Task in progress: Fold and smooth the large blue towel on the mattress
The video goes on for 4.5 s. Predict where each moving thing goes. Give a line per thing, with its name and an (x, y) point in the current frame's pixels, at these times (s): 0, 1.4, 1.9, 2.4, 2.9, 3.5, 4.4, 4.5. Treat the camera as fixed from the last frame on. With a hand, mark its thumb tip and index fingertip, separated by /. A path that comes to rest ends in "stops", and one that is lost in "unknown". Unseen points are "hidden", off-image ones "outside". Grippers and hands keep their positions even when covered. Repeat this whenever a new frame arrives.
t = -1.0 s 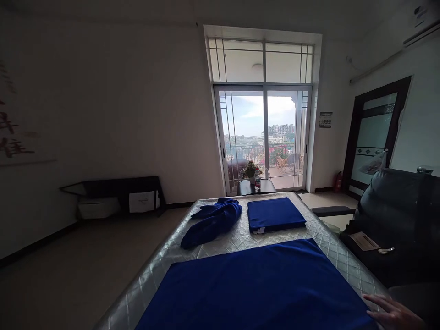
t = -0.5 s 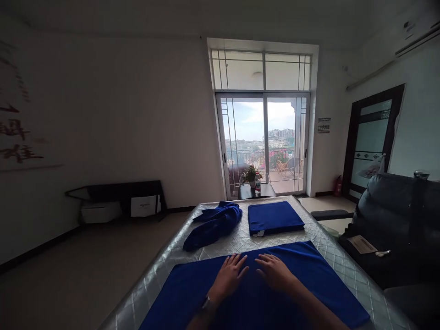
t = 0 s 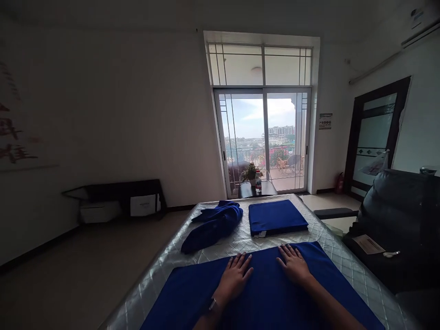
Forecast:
left hand: (253, 270)/(252, 256) (184, 275)/(184, 263) unknown
right hand: (278, 258)/(279, 247) (306, 253)/(312, 242) (306, 253)/(312, 242) (307, 253)/(312, 243) (275, 259)/(272, 249) (259, 265)/(260, 252) (306, 254)/(308, 243) (309, 253)/(311, 243)

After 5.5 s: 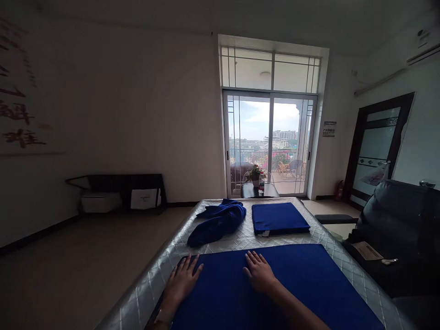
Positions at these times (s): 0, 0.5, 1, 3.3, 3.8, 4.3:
right hand: (244, 267)/(245, 254) (309, 254)/(307, 246) (315, 254)/(314, 245) (274, 319)/(274, 290) (344, 298)/(343, 279) (280, 269)/(279, 257)

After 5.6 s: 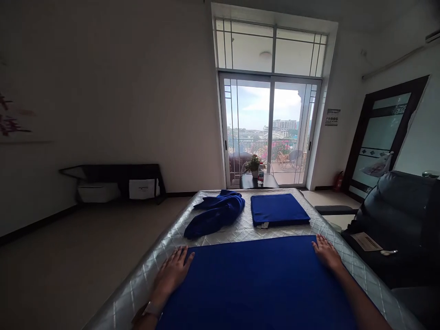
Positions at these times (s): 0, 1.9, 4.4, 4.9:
right hand: (314, 245)/(317, 236) (313, 245)/(313, 236) (268, 255)/(268, 241) (313, 247)/(315, 237)

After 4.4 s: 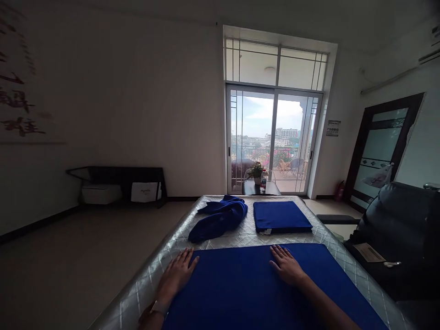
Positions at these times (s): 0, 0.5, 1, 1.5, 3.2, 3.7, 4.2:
left hand: (191, 264)/(194, 253) (189, 266)/(194, 256) (262, 272)/(259, 256) (190, 284)/(192, 272) outside/(272, 309) unknown
right hand: (272, 261)/(271, 248) (316, 256)/(317, 245) (316, 256)/(317, 245) (317, 256)/(317, 245) (266, 328)/(262, 296) (334, 312)/(328, 291) (309, 291)/(306, 275)

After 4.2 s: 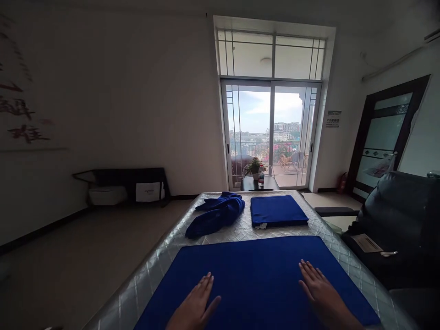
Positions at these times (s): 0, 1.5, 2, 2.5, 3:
left hand: (224, 297)/(224, 275) (223, 260)/(220, 248) (246, 254)/(247, 243) (187, 258)/(193, 248) (190, 256)/(189, 246)
right hand: (299, 282)/(298, 267) (284, 252)/(283, 243) (266, 251)/(267, 240) (313, 245)/(315, 236) (312, 245)/(315, 236)

